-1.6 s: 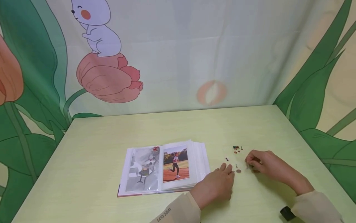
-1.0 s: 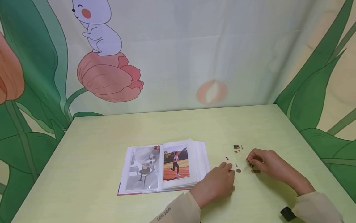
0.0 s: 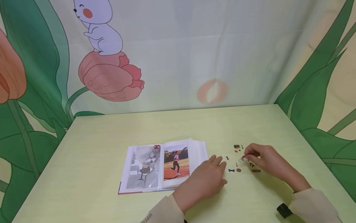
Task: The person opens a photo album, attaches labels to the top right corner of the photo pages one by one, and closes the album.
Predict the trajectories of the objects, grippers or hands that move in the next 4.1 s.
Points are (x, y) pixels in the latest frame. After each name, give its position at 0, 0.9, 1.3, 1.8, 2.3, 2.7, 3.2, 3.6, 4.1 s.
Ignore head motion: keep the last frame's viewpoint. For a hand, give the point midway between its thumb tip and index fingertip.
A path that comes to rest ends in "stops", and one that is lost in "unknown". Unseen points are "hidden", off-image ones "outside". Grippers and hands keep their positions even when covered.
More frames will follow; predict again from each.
red and white cartoon sticker: (245, 159) (225, 153) (215, 151) (201, 145) (192, 142) (188, 143) stops
left hand: (216, 165) (182, 159) (179, 161) stops
right hand: (234, 152) (215, 146) (206, 143) (195, 139) (187, 136) (182, 136) (180, 137) stops

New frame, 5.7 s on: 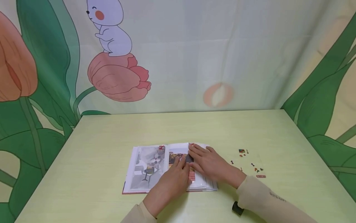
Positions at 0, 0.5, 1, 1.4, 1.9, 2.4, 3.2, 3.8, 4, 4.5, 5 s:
right hand: (184, 152) (187, 149) (188, 148) (190, 147) (186, 152) (188, 148) (186, 151) (187, 149) stops

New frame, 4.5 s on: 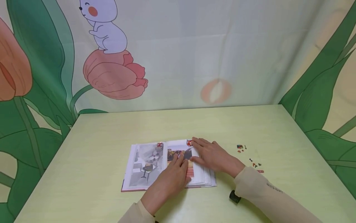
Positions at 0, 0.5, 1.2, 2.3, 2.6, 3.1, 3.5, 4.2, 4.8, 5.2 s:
left hand: (184, 162) (183, 162) (183, 162) (184, 163) (184, 162) (179, 157) (168, 151) (148, 150) (134, 152) (133, 154)
right hand: (186, 145) (186, 145) (184, 147) (189, 140) (189, 140) (194, 139) (199, 140) (202, 144) (200, 148) (198, 149)

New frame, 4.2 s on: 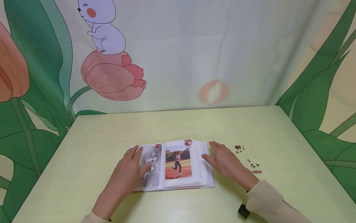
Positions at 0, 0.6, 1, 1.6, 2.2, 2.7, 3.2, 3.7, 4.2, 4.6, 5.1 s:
left hand: (146, 151) (132, 153) (131, 155) (132, 155) (128, 154) unknown
right hand: (200, 144) (198, 149) (197, 150) (196, 151) (194, 154) stops

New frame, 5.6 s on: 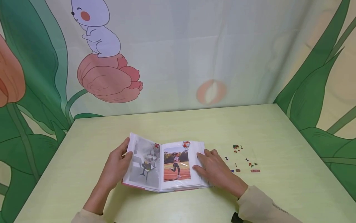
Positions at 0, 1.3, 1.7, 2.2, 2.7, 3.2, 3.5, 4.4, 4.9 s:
photo album: (166, 165) (180, 165) (181, 165) stops
left hand: (132, 140) (163, 136) (173, 139) (184, 143) (187, 144) (186, 151) (186, 154) unknown

